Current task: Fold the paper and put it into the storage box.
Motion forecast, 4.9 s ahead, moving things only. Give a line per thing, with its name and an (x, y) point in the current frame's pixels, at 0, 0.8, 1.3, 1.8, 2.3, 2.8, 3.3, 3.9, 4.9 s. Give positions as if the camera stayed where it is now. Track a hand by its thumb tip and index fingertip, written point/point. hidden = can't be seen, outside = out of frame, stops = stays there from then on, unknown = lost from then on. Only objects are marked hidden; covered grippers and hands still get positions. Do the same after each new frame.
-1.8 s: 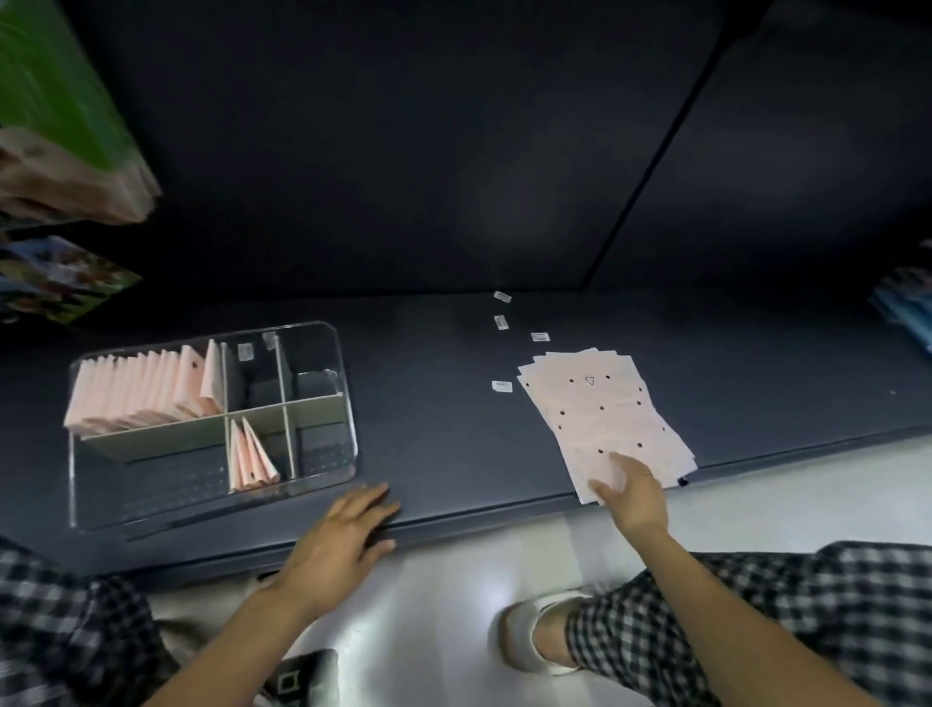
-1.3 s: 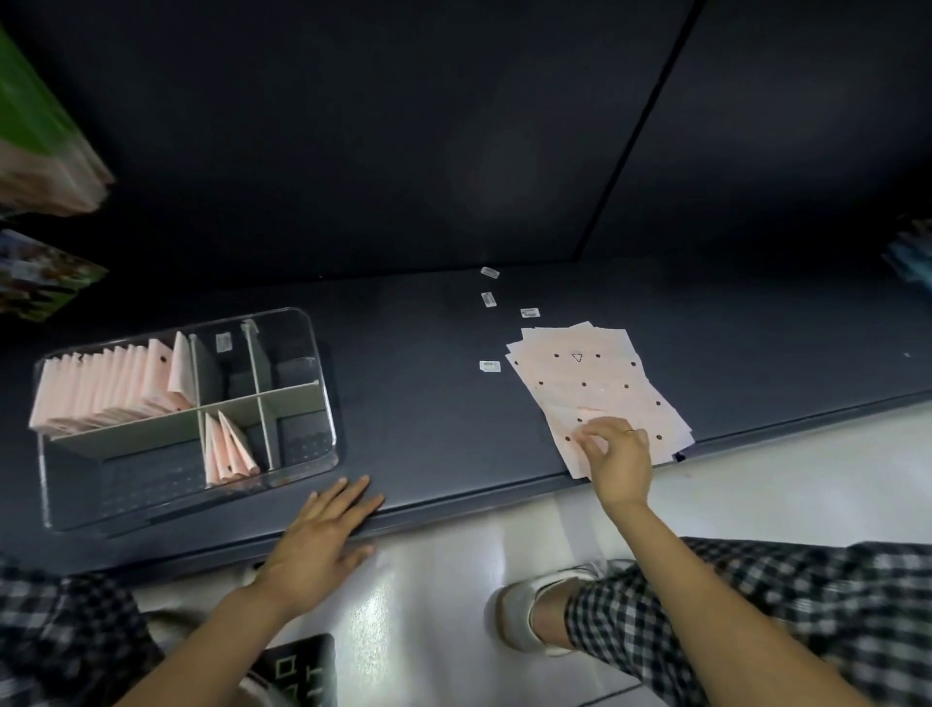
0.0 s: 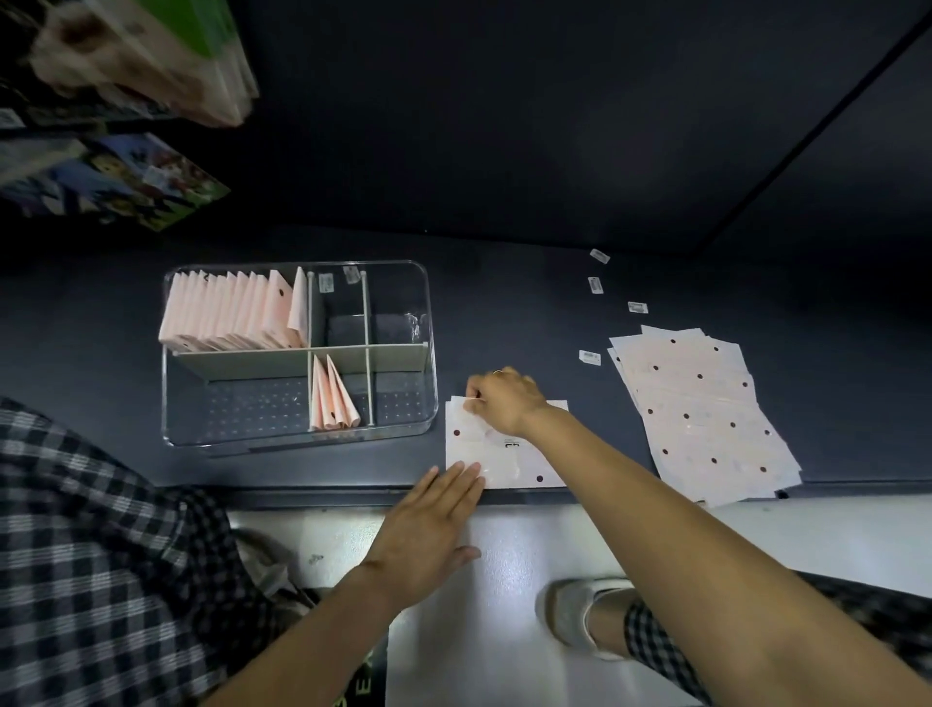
pink dotted paper sheet: (504, 445) (509, 442) (508, 433) (510, 417) (508, 418) (510, 417) (508, 418) (516, 445) (512, 429)
left hand: (481, 548)/(484, 470) (491, 510)/(484, 467) (491, 480)/(479, 437) (500, 484)/(499, 417) (525, 474)/(516, 410) (525, 481)/(516, 418) (525, 480)/(516, 417) (496, 466)/(512, 453) (526, 507)/(518, 441)
right hand: (468, 396)/(473, 398) (559, 497)/(555, 461) (567, 466)/(555, 453) (546, 408)/(556, 401) (546, 409)/(558, 402) (531, 471)/(525, 436) (589, 464)/(580, 448) (509, 522)/(518, 470) (524, 435)/(529, 450)

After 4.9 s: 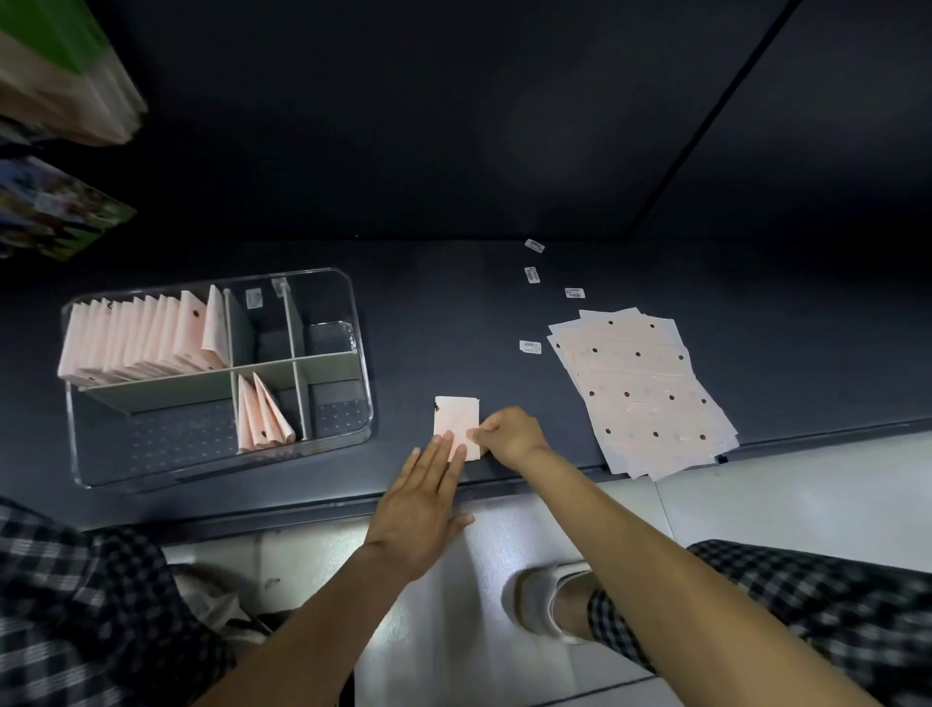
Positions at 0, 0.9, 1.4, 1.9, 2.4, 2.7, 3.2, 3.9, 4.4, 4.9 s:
pink dotted paper sheet: (457, 427) (459, 436) (466, 480) (386, 430) (292, 382) (283, 398) (275, 402) (276, 413) (285, 406) (285, 406)
small bunch of folded pink papers: (261, 414) (261, 414) (261, 414) (248, 398) (254, 405) (250, 399) (250, 400) (256, 406) stops
left hand: (475, 503)/(459, 439) (477, 515)/(481, 458) (453, 496)/(439, 472) (346, 426)/(342, 395) (277, 435)/(265, 415) (269, 431)/(260, 414) (257, 427)/(262, 407) (254, 442)/(258, 425) (411, 479)/(420, 453) (407, 503)/(425, 450)
right hand: (469, 431)/(477, 446) (457, 414)/(462, 394) (479, 469)/(498, 449) (400, 436)/(413, 440) (297, 385)/(310, 383) (297, 408)/(299, 399) (268, 388)/(292, 408) (356, 409)/(346, 402) (616, 456)/(624, 438) (623, 421)/(618, 429)

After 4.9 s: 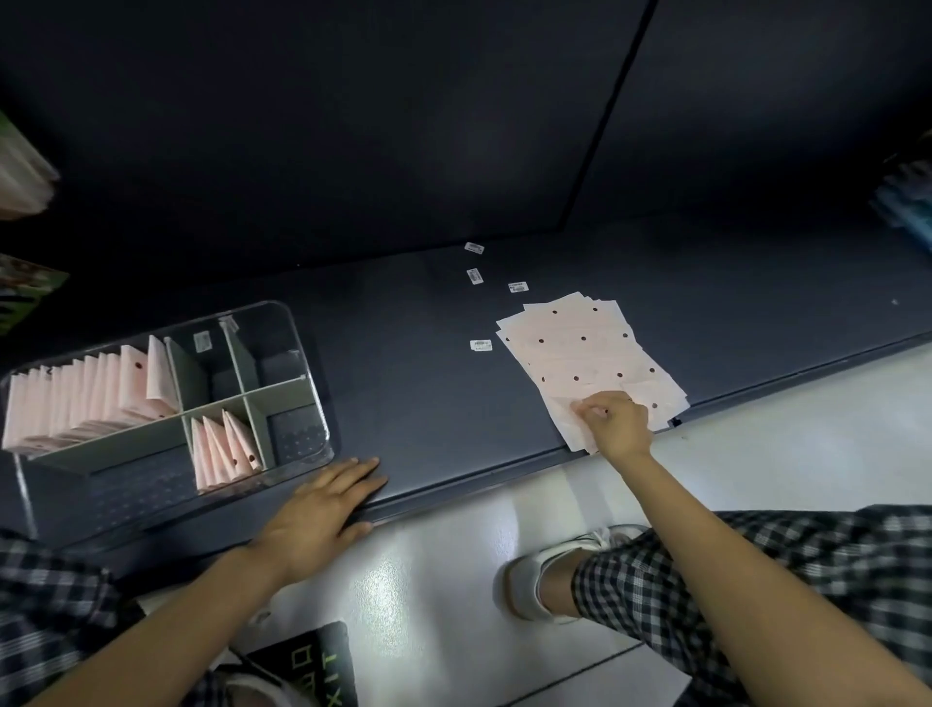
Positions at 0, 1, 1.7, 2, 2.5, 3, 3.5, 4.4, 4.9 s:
pink dotted paper sheet: (590, 369) (440, 436) (436, 432) (439, 435) (439, 432) (442, 412) (438, 411) (439, 412) (446, 440)
left hand: (376, 514)/(388, 461) (388, 478)/(376, 433) (407, 517)/(414, 459) (407, 509)/(419, 463) (413, 496)/(413, 451) (443, 453)/(421, 397) (450, 468)/(445, 413) (448, 464)/(444, 417) (425, 459)/(431, 454)
right hand: (576, 401)/(573, 409) (386, 403)/(392, 407) (434, 502)/(422, 464) (506, 498)/(495, 470) (508, 467)/(488, 449) (485, 392)/(490, 399) (487, 385)/(496, 375) (507, 430)/(497, 427) (439, 507)/(448, 466)

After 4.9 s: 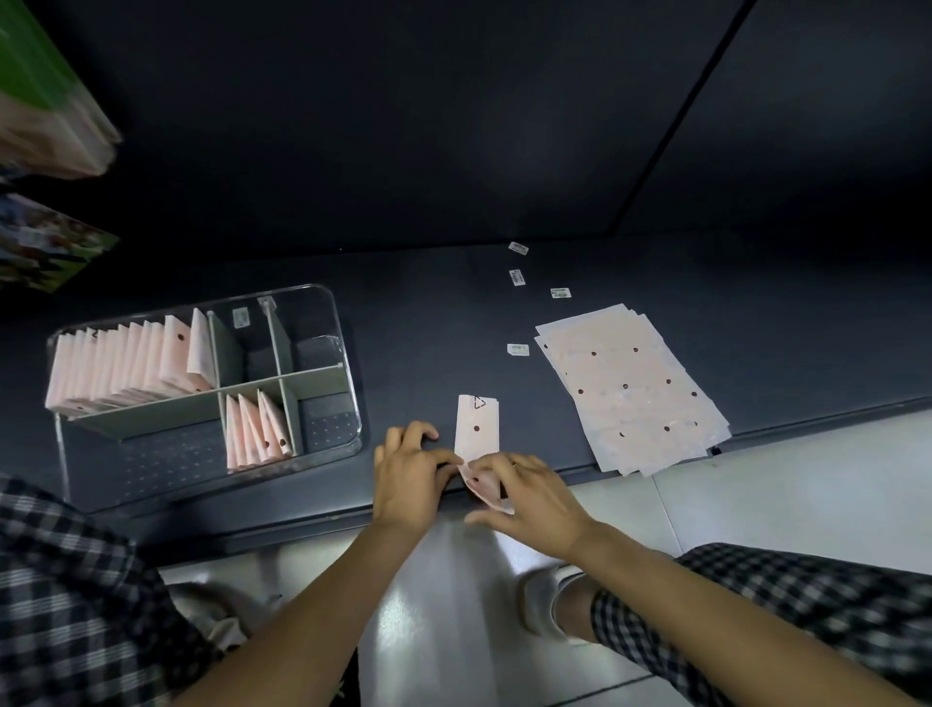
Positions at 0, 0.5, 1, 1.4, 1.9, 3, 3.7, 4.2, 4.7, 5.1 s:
pink dotted paper sheet: (478, 445) (482, 431) (488, 430) (483, 445) (482, 439) (311, 406) (267, 414) (272, 440) (277, 419) (277, 419)
small bunch of folded pink papers: (245, 431) (245, 431) (245, 431) (245, 431) (245, 431) (271, 421) (251, 431) (257, 437) (251, 429) (251, 429)
left hand: (453, 461)/(459, 457) (460, 438)/(451, 440) (496, 497)/(485, 432) (499, 511)/(502, 448) (483, 526)/(498, 461) (277, 441)/(278, 410) (275, 466)/(264, 432) (249, 426)/(262, 402) (346, 452)/(353, 445) (404, 504)/(423, 461)
right hand: (466, 513)/(477, 471) (491, 443)/(496, 444) (495, 446)/(502, 447) (472, 419)/(461, 406) (485, 414)/(467, 409) (329, 410)/(333, 408) (280, 417)/(283, 415) (287, 425)/(286, 427) (555, 429)/(575, 407) (613, 446)/(610, 449)

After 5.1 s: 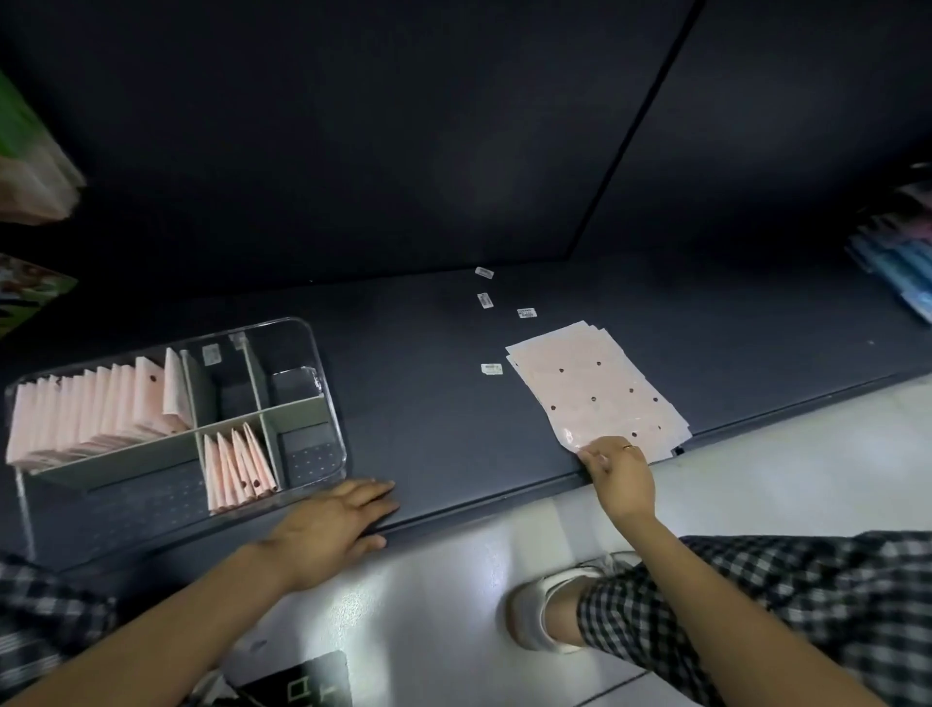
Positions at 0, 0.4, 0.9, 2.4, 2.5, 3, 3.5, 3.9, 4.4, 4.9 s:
pink dotted paper sheet: (597, 394) (596, 398) (579, 406) (430, 463) (429, 464) (427, 467) (427, 466) (424, 450) stops
left hand: (393, 529)/(409, 484) (393, 531)/(408, 486) (398, 528)/(417, 481) (418, 547)/(405, 479) (417, 553)/(412, 486) (416, 559)/(425, 492) (416, 547)/(427, 495) (414, 505)/(407, 455) (424, 508)/(413, 438) (428, 516)/(422, 450)
right hand: (587, 454)/(585, 457) (577, 456)/(579, 456) (549, 454)/(543, 455) (477, 434)/(482, 447) (477, 432)/(483, 446) (449, 546)/(438, 500) (491, 506)/(486, 487) (487, 454)/(485, 454) (472, 412)/(475, 422) (478, 408)/(482, 404)

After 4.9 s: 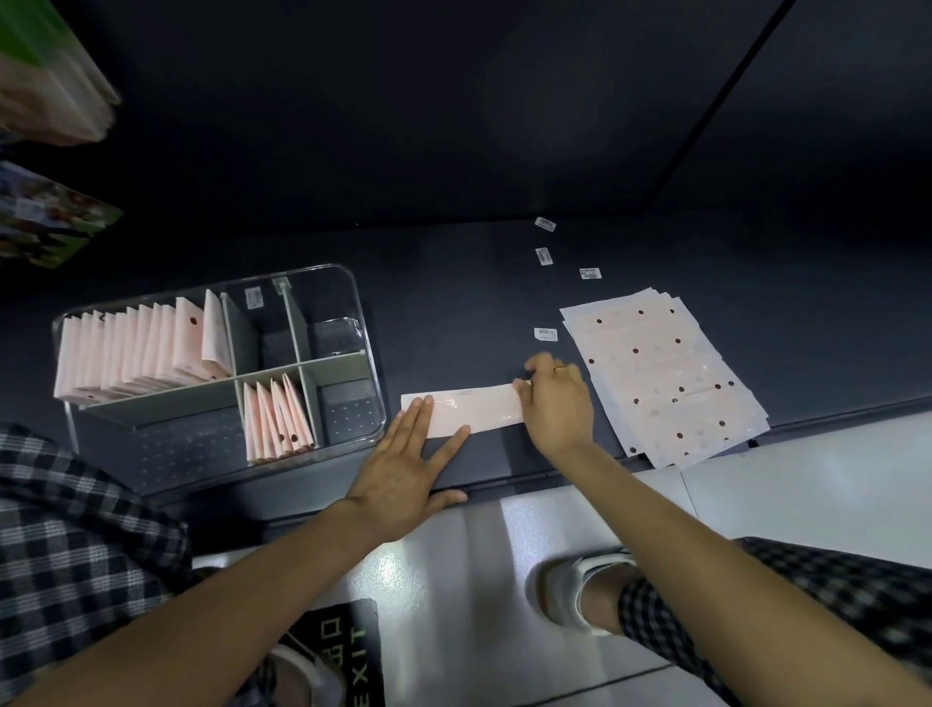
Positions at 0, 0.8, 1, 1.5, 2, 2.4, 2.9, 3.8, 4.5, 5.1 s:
pink dotted paper sheet: (465, 410) (468, 410) (469, 411) (490, 438) (490, 418) (487, 417) (487, 432) (490, 447) (373, 437) (300, 401)
left hand: (467, 486)/(465, 418) (469, 486)/(467, 415) (471, 475)/(466, 414) (461, 483)/(468, 467) (463, 437)/(455, 427) (497, 499)/(489, 427) (508, 512)/(509, 435) (477, 466)/(479, 457) (344, 439)/(348, 431) (283, 434)/(281, 416)
right hand: (528, 377)/(533, 373) (544, 427)/(524, 402) (551, 440)/(540, 432) (486, 505)/(491, 468) (502, 422)/(518, 447) (496, 419)/(506, 435) (473, 404)/(458, 391) (496, 439)/(510, 432) (388, 434)/(392, 441) (319, 396)/(324, 401)

